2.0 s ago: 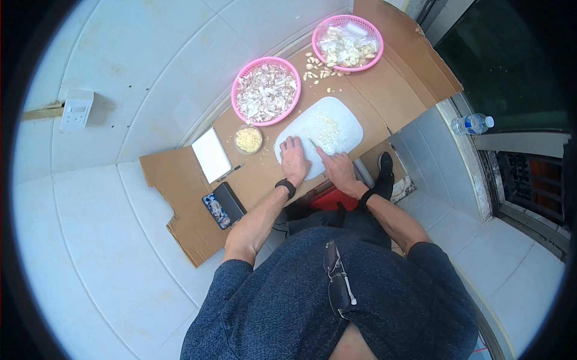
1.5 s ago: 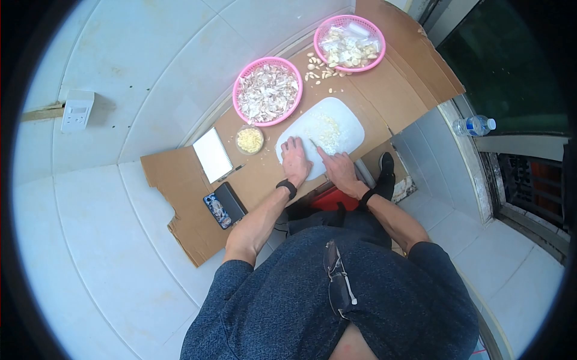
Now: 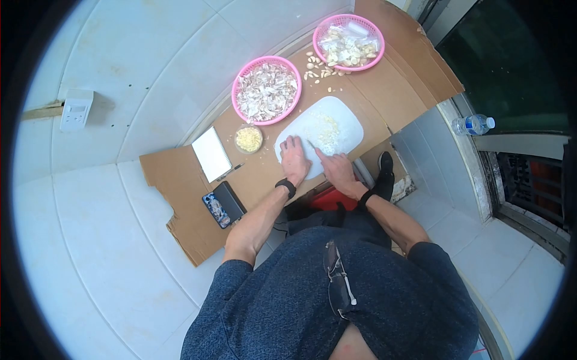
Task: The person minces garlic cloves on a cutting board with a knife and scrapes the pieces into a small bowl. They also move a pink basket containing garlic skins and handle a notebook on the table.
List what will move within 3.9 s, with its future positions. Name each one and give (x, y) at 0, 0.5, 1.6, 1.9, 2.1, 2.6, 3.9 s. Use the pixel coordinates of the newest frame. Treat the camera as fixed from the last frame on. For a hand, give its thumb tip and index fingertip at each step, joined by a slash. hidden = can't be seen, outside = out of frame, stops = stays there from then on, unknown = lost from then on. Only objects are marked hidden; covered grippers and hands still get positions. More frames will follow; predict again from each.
small paring knife: (315, 148) (314, 148) (311, 147) (311, 148) (313, 149) (315, 148) (329, 126)
right hand: (323, 165)/(317, 148) (323, 165)/(317, 148) (322, 164)/(315, 147) (323, 166)/(315, 149) (324, 167)/(316, 151) (325, 166)/(318, 149) (336, 145)/(333, 128)

